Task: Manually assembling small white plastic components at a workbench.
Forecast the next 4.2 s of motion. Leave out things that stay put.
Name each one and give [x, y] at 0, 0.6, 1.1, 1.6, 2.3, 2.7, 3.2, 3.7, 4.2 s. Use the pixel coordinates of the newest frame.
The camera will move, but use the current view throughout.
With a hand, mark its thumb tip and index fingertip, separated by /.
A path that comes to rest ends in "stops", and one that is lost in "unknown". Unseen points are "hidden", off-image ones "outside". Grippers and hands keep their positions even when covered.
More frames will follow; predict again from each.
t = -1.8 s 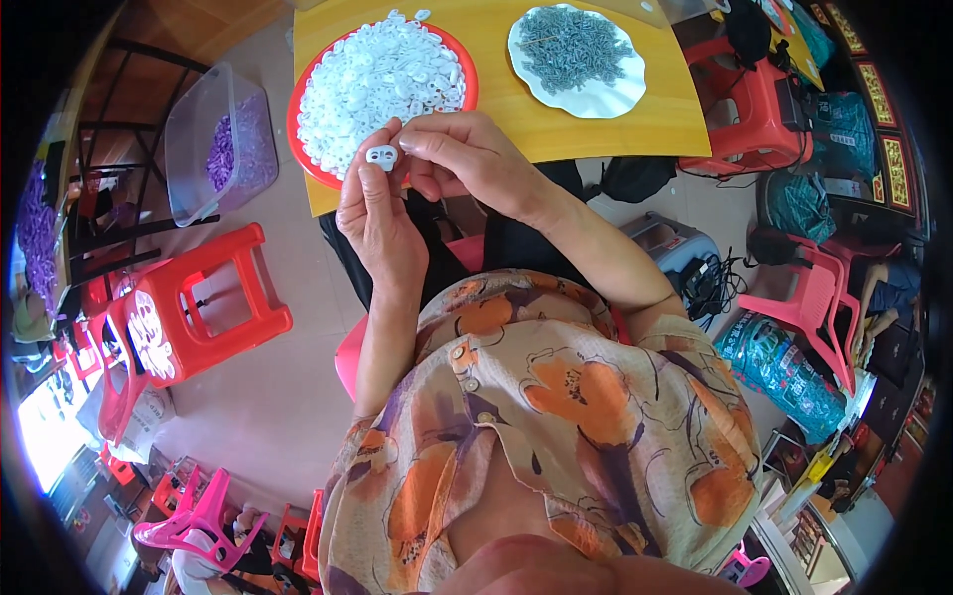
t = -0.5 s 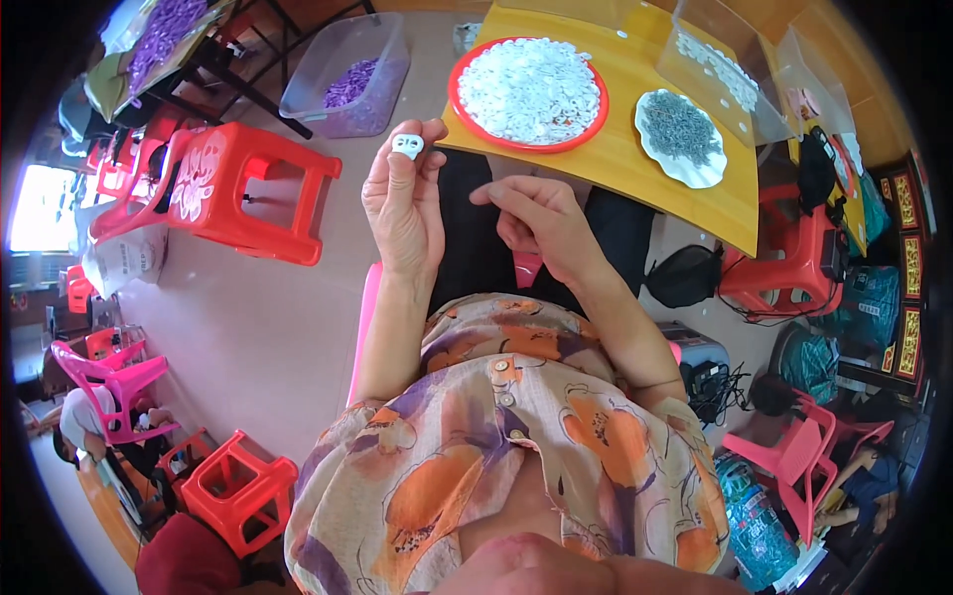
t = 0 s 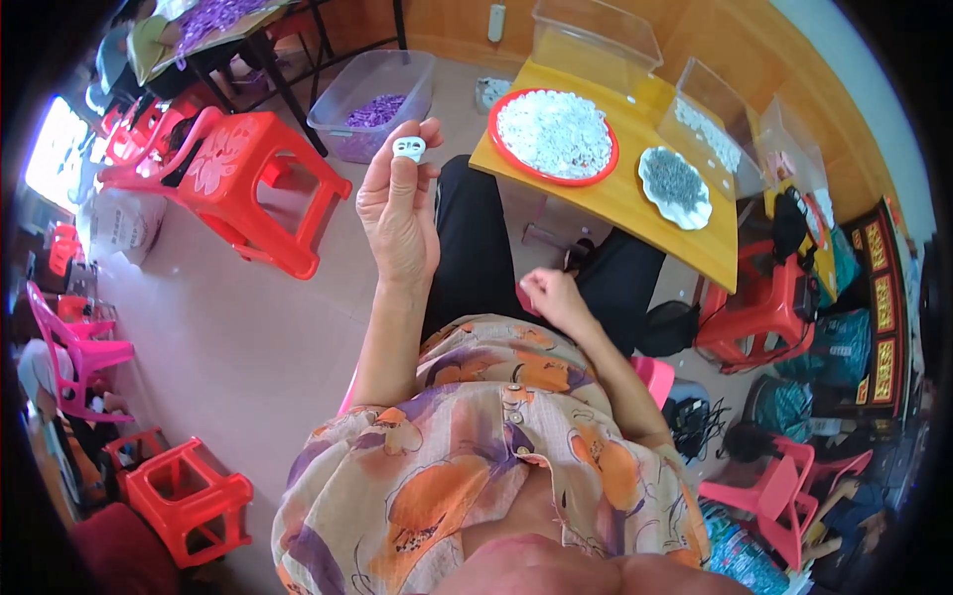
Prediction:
white plastic cord lock: [408, 149] [419, 159] [428, 161] [557, 233] hidden hidden hidden hidden hidden
left hand: [406, 157]/[414, 123] [413, 167]/[422, 131] [424, 164]/[438, 139] [553, 239]/[565, 215] outside [745, 432]/[739, 442] [761, 540]/[774, 578] [741, 518]/[727, 526] [461, 167]/[453, 157]
right hand: [527, 288]/[531, 290] [534, 304]/[546, 300] [536, 308]/[546, 301] [528, 306]/[536, 298] [518, 297]/[522, 301] [518, 289]/[520, 285] [530, 308]/[538, 305] [536, 308]/[545, 303] [528, 305]/[533, 304]

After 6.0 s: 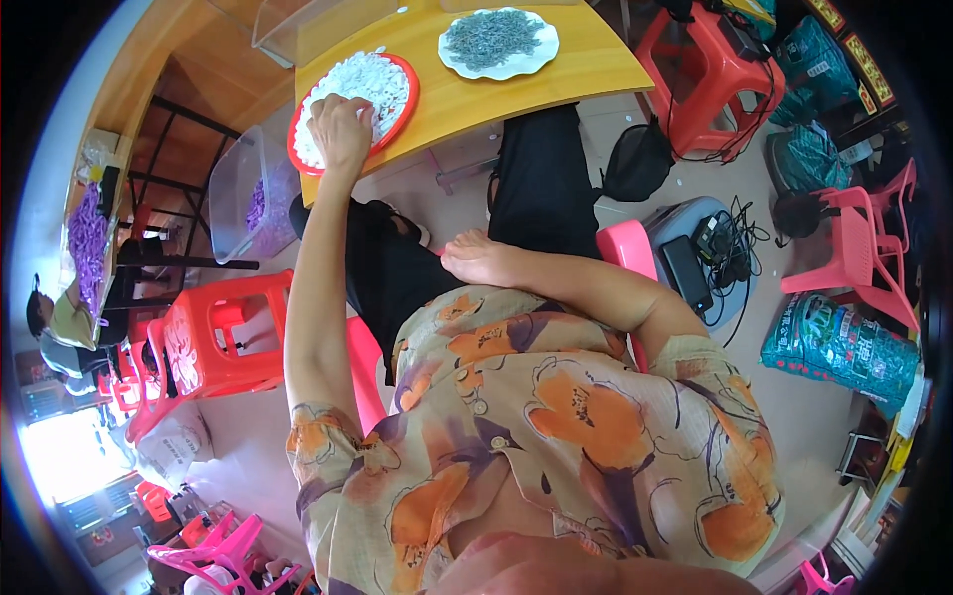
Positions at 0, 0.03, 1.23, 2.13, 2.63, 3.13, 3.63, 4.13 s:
left hand: [371, 112]/[367, 107] [372, 110]/[369, 106] [377, 109]/[375, 104] [389, 249]/[394, 247] [411, 240]/[409, 244] [422, 246]/[412, 246] [436, 242]/[428, 239] [446, 238]/[442, 234]
right hand: [454, 266]/[463, 264] [454, 266]/[464, 266] [442, 267]/[448, 265] [452, 266]/[457, 264] [456, 266]/[446, 242] [465, 268]/[471, 252] [471, 267]/[478, 250] [481, 260]/[488, 245]

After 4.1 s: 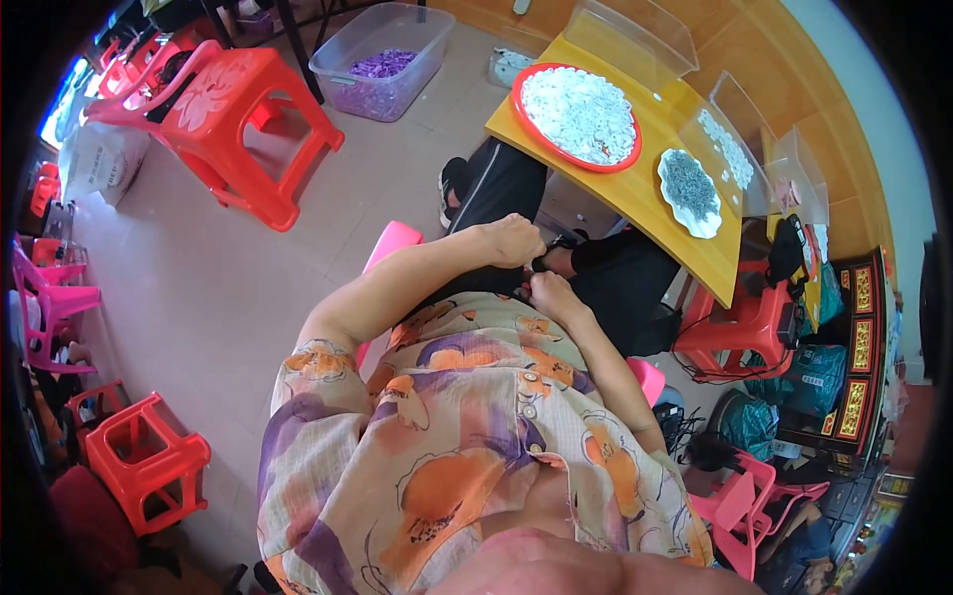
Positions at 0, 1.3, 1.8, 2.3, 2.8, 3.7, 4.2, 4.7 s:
small white plastic insert: hidden [550, 219] [548, 219] [613, 234] [606, 224] [602, 221] hidden hidden
left hand: [529, 257]/[528, 251] [549, 220]/[551, 217] [554, 214]/[551, 214] [617, 235]/[615, 234] [611, 227]/[609, 226] [609, 224]/[607, 223] unknown
right hand: [523, 293]/[535, 288] [548, 233]/[548, 232] [691, 208]/[691, 210] [693, 209]/[703, 214] [700, 209]/[702, 214] [683, 203]/[689, 208] [699, 211]/[694, 209] [687, 208]/[689, 206]

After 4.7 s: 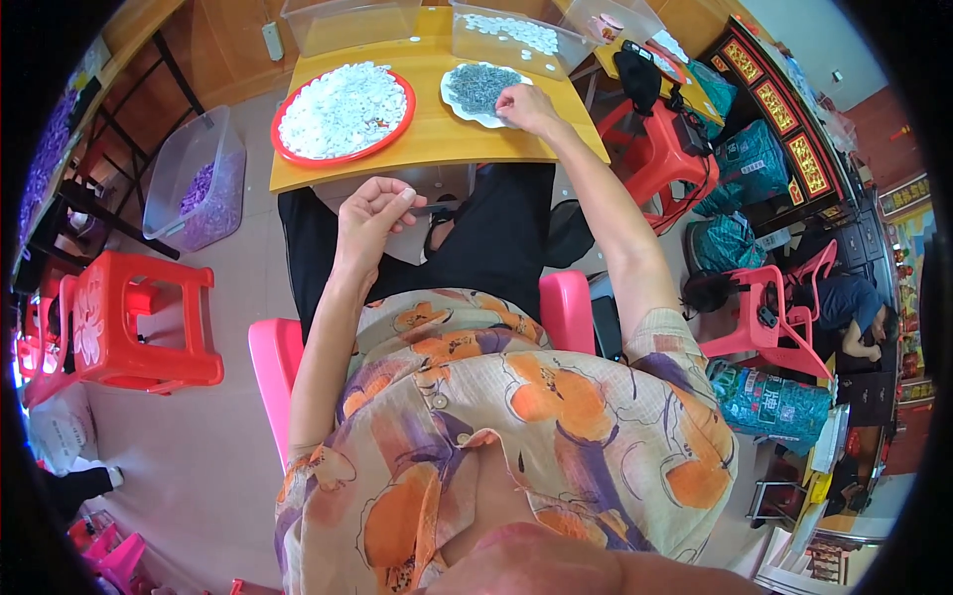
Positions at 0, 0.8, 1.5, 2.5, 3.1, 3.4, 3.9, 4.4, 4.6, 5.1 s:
small white plastic insert: hidden [405, 190] [379, 168] [362, 159] [345, 159] stops
right hand: [504, 111]/[506, 108] [501, 108]/[508, 110] [401, 160]/[407, 169] [384, 145]/[383, 139] [374, 155]/[374, 148] [371, 158]/[370, 151] [370, 154]/[368, 150] [368, 158]/[366, 154] stops

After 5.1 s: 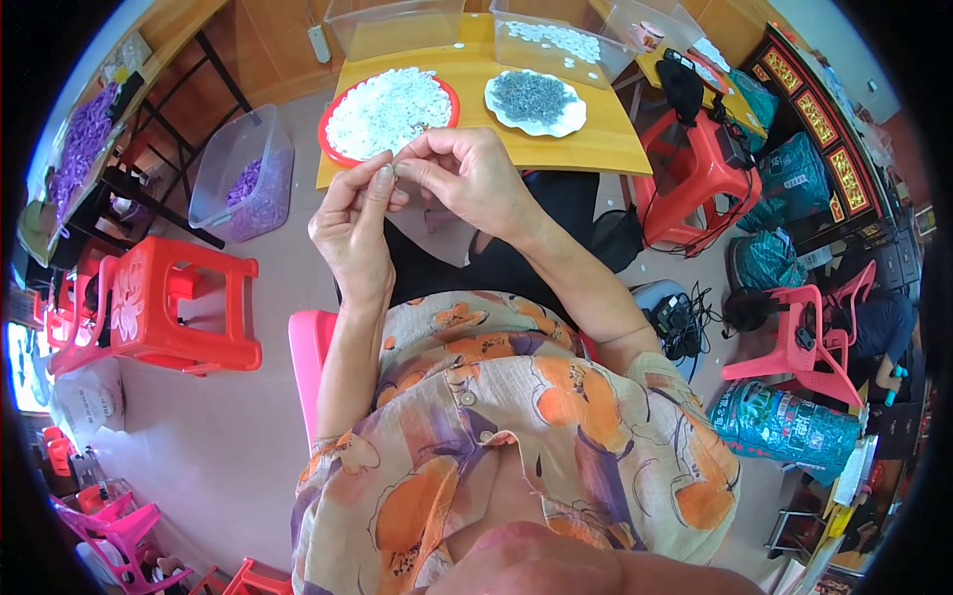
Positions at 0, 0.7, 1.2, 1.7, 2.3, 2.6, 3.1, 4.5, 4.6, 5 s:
small white plastic insert: [389, 168] [393, 161] [398, 165] [397, 170] [390, 164] [296, 160] [295, 160] [343, 161] [362, 162] [381, 169]
small metal spring: [393, 165] hidden hidden hidden [397, 164] [306, 162] [306, 159] [350, 159] [370, 162] [387, 171]
white plastic cord lock shell: hidden hidden hidden hidden hidden hidden hidden [388, 106] [375, 111] [401, 153]
left hand: [389, 172]/[387, 155] [396, 171]/[390, 153] [393, 171]/[395, 160] [395, 179]/[397, 174] [387, 173]/[390, 171] [297, 170]/[305, 163] [291, 172]/[298, 167] [341, 164]/[348, 162] [356, 165]/[364, 163] [374, 171]/[381, 164]
right hand: [407, 165]/[403, 162] [419, 162]/[414, 155] [420, 166]/[419, 161] [421, 175]/[424, 168] [415, 166]/[411, 166] [454, 94]/[451, 98] [434, 115]/[436, 113] [399, 107]/[398, 103] [387, 110]/[378, 107] [416, 153]/[400, 137]

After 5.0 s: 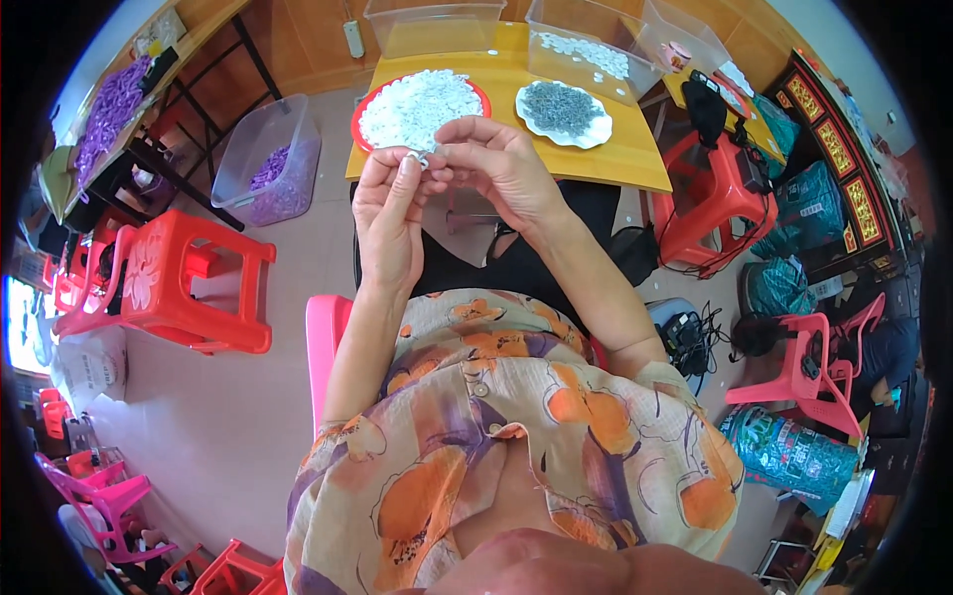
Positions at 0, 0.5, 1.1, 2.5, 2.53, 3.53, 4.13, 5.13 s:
white plastic cord lock shell: [436, 146] [435, 135] [429, 142] [420, 171] [421, 171] [416, 170] [427, 183] [409, 160]
left hand: [411, 160]/[417, 153] [410, 161]/[415, 158] [414, 163]/[410, 158] [424, 177]/[437, 156] [423, 178]/[437, 156] [407, 176]/[418, 152] [409, 189]/[423, 163] [392, 164]/[410, 151]
right hand: [452, 147]/[436, 130] [450, 147]/[439, 121] [447, 153]/[437, 133] [452, 169]/[471, 160] [452, 169]/[471, 159] [433, 192]/[454, 178] [440, 201]/[465, 193] [430, 178]/[442, 170]

